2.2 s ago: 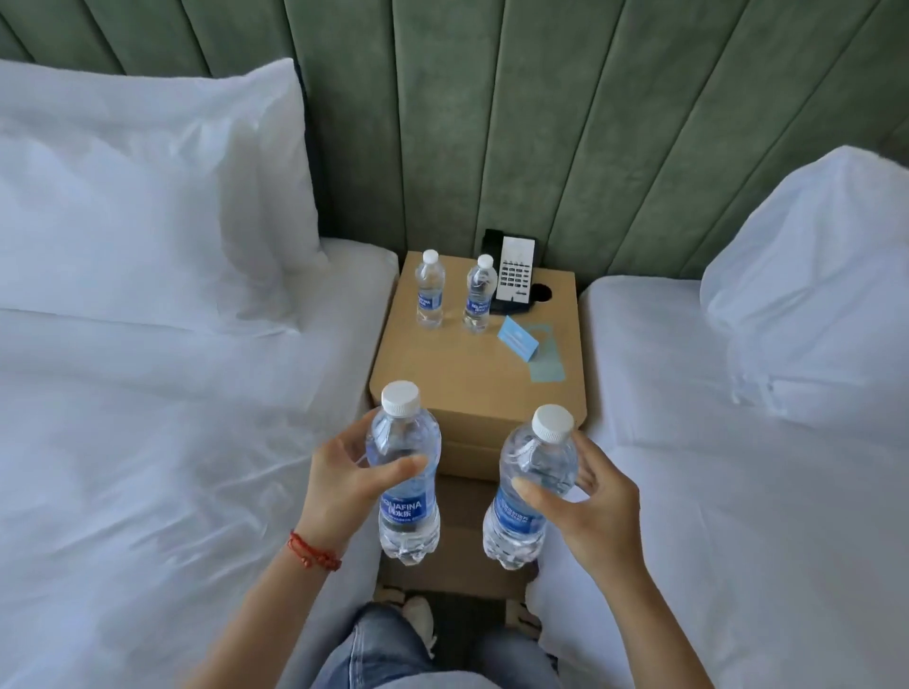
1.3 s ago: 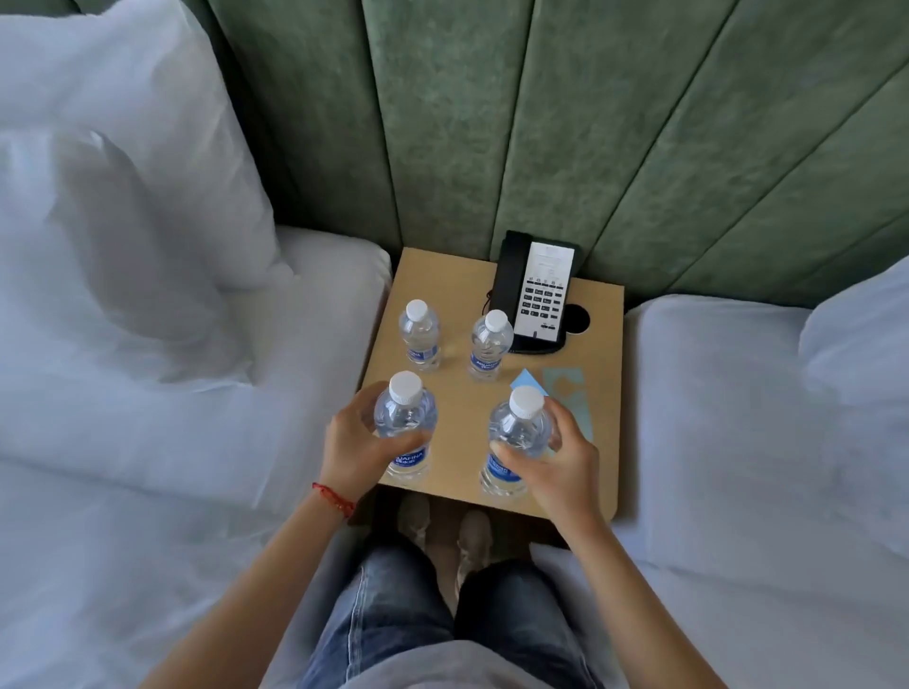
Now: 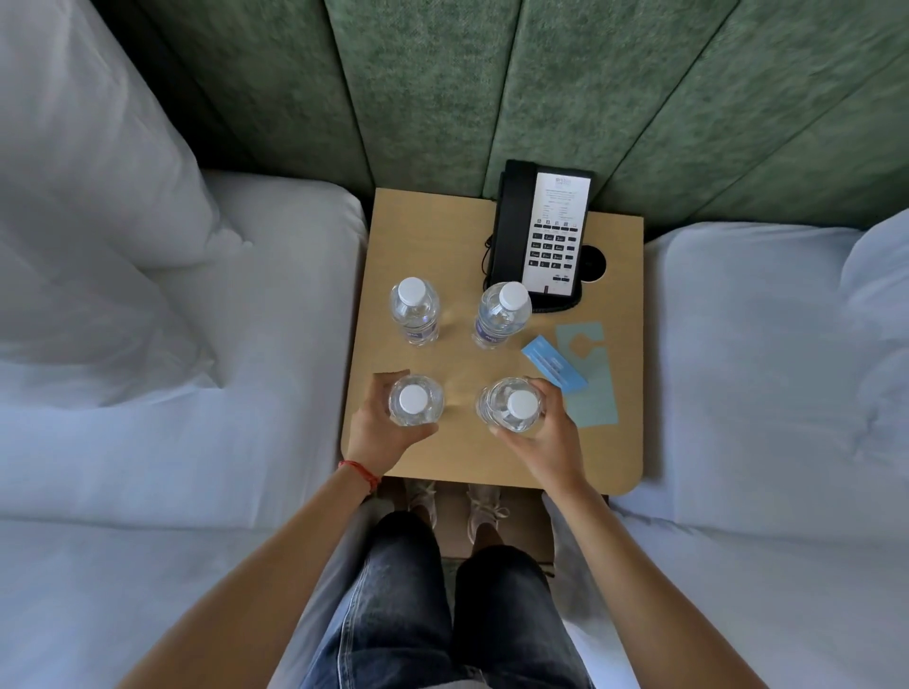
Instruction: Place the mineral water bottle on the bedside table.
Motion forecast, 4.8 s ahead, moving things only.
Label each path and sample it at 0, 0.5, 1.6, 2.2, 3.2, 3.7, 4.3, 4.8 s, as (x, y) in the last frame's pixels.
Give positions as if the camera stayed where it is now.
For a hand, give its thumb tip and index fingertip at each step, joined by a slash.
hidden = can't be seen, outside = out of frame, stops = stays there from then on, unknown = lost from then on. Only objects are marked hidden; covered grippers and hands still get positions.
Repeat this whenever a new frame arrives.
clear water bottle with blue label: (415, 311) (415, 311) (415, 289) (413, 196) stops
clear water bottle with blue label: (501, 314) (501, 314) (485, 287) (475, 199) (471, 196) stops
left hand: (437, 427)/(407, 376) (428, 377)/(388, 331) (421, 271)/(405, 246) (418, 178)/(409, 157) (429, 172)/(405, 167) (430, 171)/(407, 165) (425, 182)/(409, 165) (415, 260)/(409, 241)
right hand: (489, 428)/(522, 384) (509, 364)/(533, 334) (481, 264)/(496, 248) (470, 179)/(481, 160) (464, 174)/(484, 163) (456, 173)/(475, 163) (457, 179)/(478, 162) (487, 250)/(505, 226)

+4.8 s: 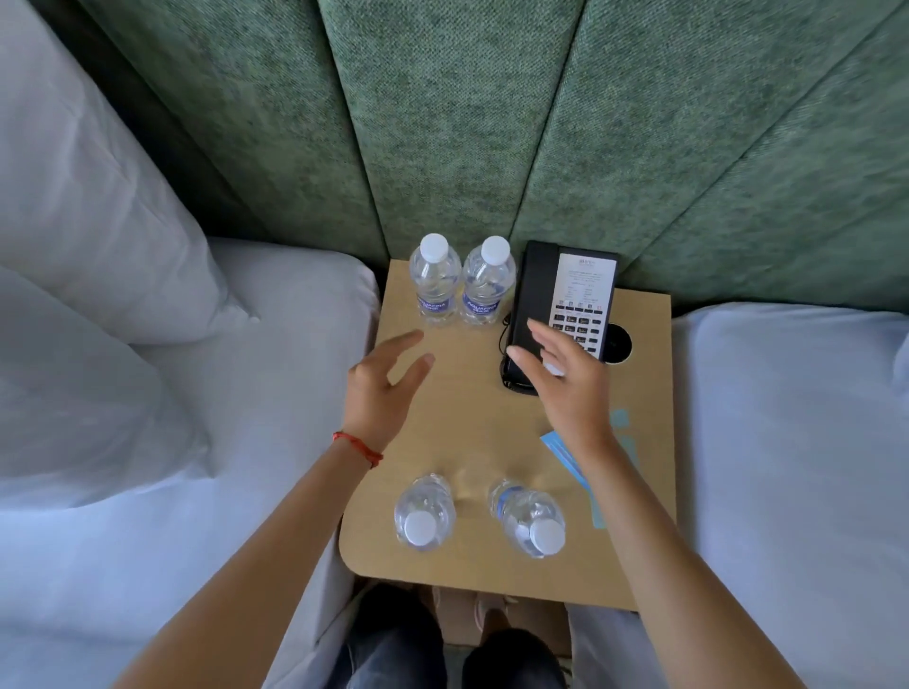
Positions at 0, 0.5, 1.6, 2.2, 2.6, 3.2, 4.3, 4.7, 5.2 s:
clear water bottle with blue label: (425, 513) (425, 513) (415, 390) (422, 330) (422, 330) (421, 332) (431, 320) stops
clear water bottle with blue label: (528, 517) (528, 517) (493, 391) (486, 336) (487, 335) (487, 339) (483, 324) stops
left hand: (429, 360)/(423, 337) (442, 512)/(435, 475) (423, 386)/(407, 353) (428, 328)/(422, 293) (431, 331)/(419, 294) (432, 330)/(420, 296) (440, 314)/(428, 284) stops
right hand: (509, 353)/(528, 324) (529, 524)/(536, 479) (491, 386)/(505, 361) (483, 330)/(494, 300) (482, 333)/(500, 311) (483, 342)/(490, 304) (473, 320)/(485, 292) (469, 324)/(492, 299) (463, 335)/(500, 307)

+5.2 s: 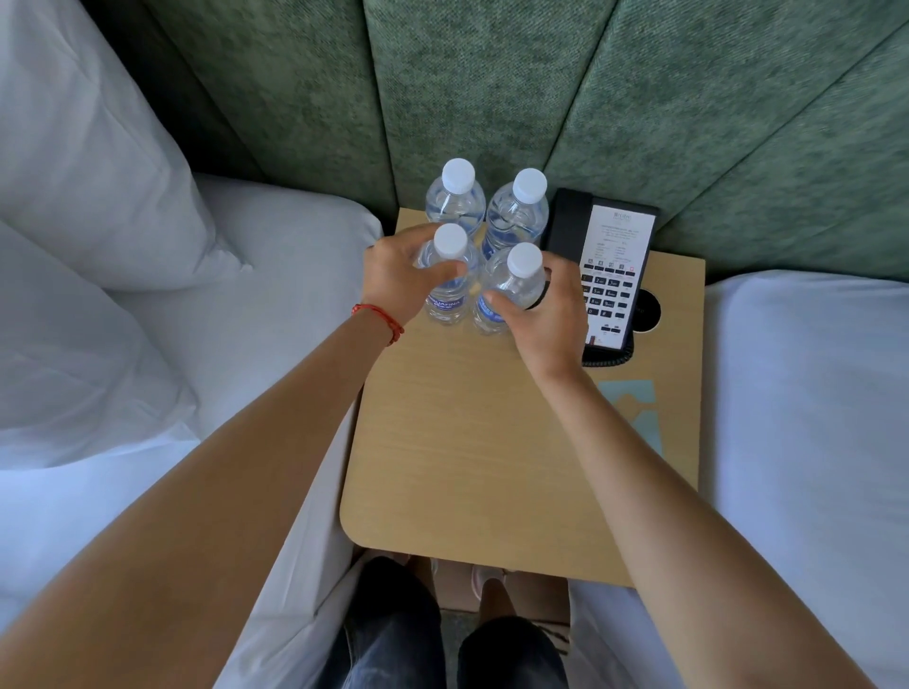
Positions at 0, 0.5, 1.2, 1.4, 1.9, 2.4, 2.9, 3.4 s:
left hand: (463, 268)/(450, 231) (463, 267)/(450, 231) (462, 268)/(447, 230) (463, 268)/(448, 231) (457, 267)/(447, 232) (457, 269)/(446, 236) (457, 265)/(446, 230) (432, 301)/(406, 260)

